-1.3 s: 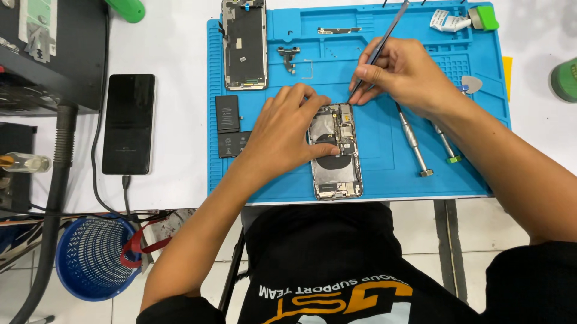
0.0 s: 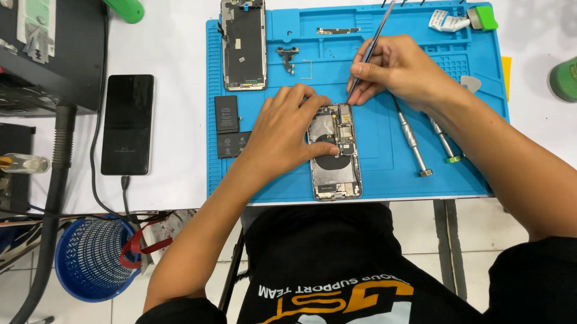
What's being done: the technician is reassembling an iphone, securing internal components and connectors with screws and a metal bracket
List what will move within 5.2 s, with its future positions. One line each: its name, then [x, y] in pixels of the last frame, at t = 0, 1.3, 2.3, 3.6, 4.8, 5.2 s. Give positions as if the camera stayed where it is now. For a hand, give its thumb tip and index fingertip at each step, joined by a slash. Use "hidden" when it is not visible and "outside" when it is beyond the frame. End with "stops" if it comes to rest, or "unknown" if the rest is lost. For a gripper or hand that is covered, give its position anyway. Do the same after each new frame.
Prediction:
dark metal tweezers: [371, 50] [407, 80] [391, 98] [398, 79] [398, 74] [400, 72]
right hand: [349, 68]/[352, 73] [373, 91]/[382, 90] [355, 105]/[363, 103] [362, 91]/[375, 95] [361, 87]/[374, 91] [370, 78]/[377, 84]

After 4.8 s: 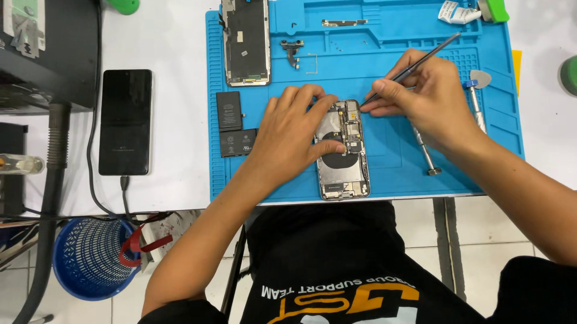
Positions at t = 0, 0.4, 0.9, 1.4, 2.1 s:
dark metal tweezers: [410, 69] [412, 67] [404, 66] [398, 52] [397, 48]
right hand: [371, 83]/[385, 87] [379, 74]/[387, 80] [369, 77]/[382, 79] [366, 72]/[377, 73] [368, 63]/[377, 67]

